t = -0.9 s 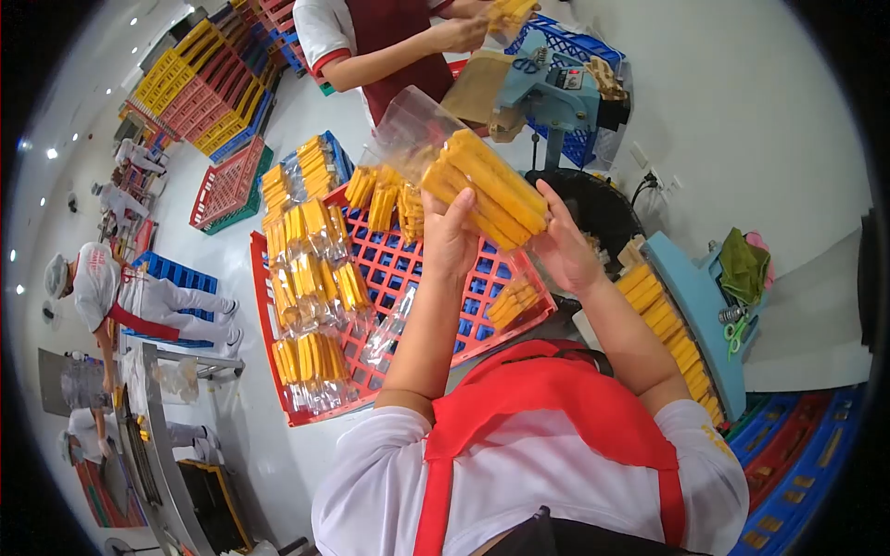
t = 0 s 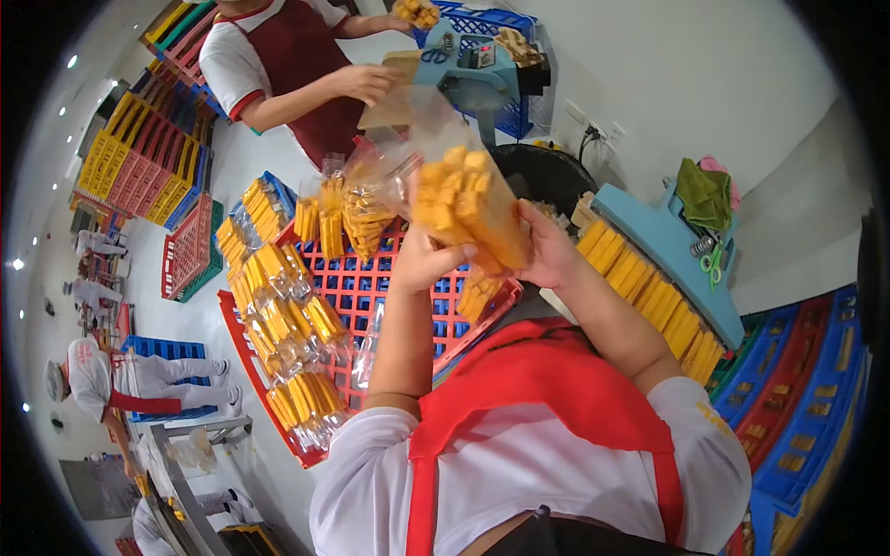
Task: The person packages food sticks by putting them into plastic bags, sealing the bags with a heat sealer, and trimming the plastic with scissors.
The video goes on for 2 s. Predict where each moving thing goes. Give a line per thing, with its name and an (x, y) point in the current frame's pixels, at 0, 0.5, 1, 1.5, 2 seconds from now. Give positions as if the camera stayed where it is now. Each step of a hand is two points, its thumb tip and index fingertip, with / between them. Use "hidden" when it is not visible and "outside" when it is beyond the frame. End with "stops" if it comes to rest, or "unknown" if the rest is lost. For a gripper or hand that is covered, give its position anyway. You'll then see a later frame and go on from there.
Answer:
clear plastic bag of yellow food sticks: (464, 202) (432, 195) (411, 173) (420, 205) (497, 231)
left hand: (476, 244)/(426, 163) (474, 209)/(413, 155) (447, 208)/(402, 161) (405, 196)/(417, 173) (456, 206)/(500, 198)
right hand: (528, 199)/(481, 203) (477, 218)/(478, 156) (490, 177)/(468, 160) (458, 202)/(445, 156) (465, 184)/(460, 204)

